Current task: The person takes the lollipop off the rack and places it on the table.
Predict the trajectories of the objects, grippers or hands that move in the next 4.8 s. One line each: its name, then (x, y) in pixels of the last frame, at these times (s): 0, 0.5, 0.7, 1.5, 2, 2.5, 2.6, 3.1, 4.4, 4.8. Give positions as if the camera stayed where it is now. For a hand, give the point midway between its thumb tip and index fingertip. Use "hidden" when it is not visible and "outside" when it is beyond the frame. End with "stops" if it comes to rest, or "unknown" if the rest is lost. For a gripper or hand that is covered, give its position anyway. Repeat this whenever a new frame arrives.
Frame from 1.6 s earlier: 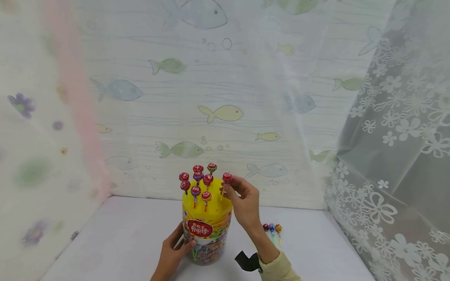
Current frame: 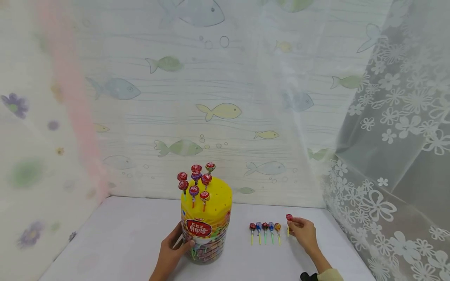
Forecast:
red lollipop with yellow stick: (289, 219) (284, 228) stops
orange lollipop with red stick: (205, 197) (205, 197) (205, 197) (205, 197) (205, 197) (205, 197) (205, 197) (204, 198) (208, 194) (215, 197)
right hand: (286, 222) (284, 230) (283, 231) (274, 213) (241, 200) (219, 197) (216, 197) (205, 199) (205, 196) (212, 198)

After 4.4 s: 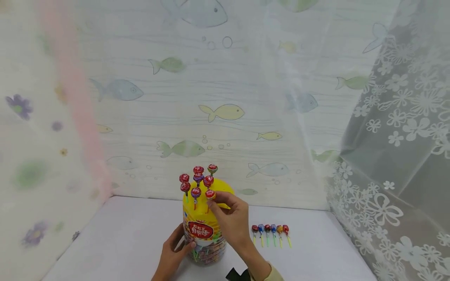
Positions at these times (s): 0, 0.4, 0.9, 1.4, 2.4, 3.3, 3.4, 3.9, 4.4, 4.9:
orange lollipop with red stick: (210, 196) (217, 199) (236, 214) (258, 227) (293, 229) stops
right hand: (207, 198) (214, 200) (232, 214) (255, 228) (292, 231) (289, 227) (284, 220) (238, 196) (212, 187) (206, 186)

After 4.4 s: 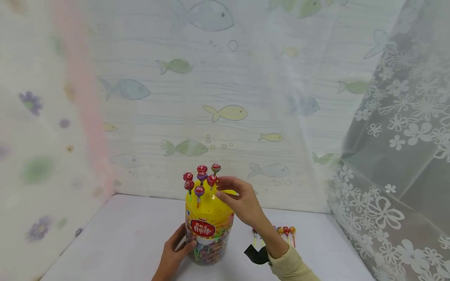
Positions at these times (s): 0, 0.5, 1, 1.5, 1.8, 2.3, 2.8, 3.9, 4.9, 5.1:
red lollipop with yellow stick: (212, 182) (211, 183) (213, 182) (227, 182) (242, 192) (252, 223) (258, 237) (259, 242) stops
right hand: (215, 186) (210, 185) (210, 185) (223, 186) (237, 197) (249, 226) (255, 241) (244, 224) (211, 173) (211, 174)

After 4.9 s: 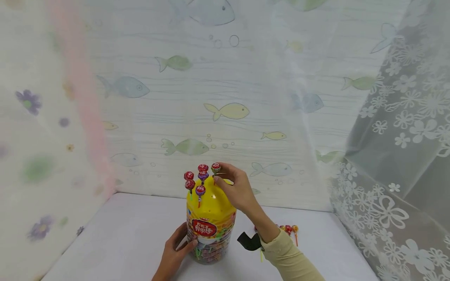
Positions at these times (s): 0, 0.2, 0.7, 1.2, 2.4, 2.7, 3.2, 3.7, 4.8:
green lollipop with red stick: (216, 169) (216, 169) (220, 164) (237, 169) (267, 224) (268, 230) (267, 238) stops
right hand: (212, 171) (212, 173) (215, 168) (232, 174) (264, 229) (266, 235) (267, 242) (266, 234) (211, 192)

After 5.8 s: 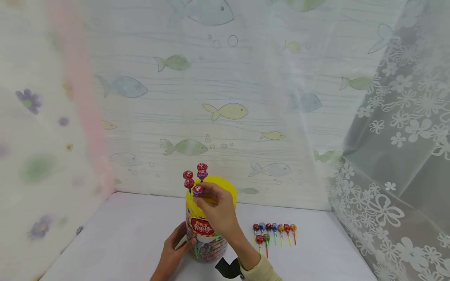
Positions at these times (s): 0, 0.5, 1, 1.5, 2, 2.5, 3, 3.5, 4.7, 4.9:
purple lollipop with red stick: (198, 191) (197, 190) (214, 197) (231, 218) (251, 235) (279, 236) (274, 238) (273, 239) hidden hidden
right hand: (192, 192) (193, 190) (210, 197) (227, 218) (248, 234) (276, 237) (273, 240) (273, 241) (215, 190) (208, 183)

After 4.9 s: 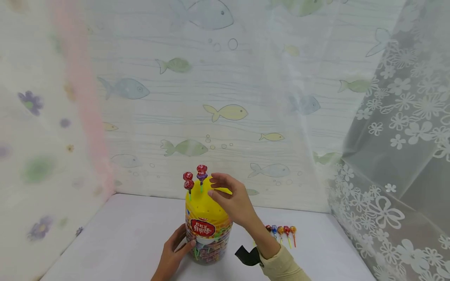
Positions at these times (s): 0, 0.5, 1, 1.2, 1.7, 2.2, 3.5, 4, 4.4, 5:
purple lollipop with green stick: (202, 177) (202, 177) (202, 178) (206, 172) (220, 186) (246, 204) (286, 237) (281, 243) stops
right hand: (208, 184) (200, 180) (199, 179) (201, 174) (216, 187) (241, 205) (284, 238) (280, 245) (280, 246) (264, 216)

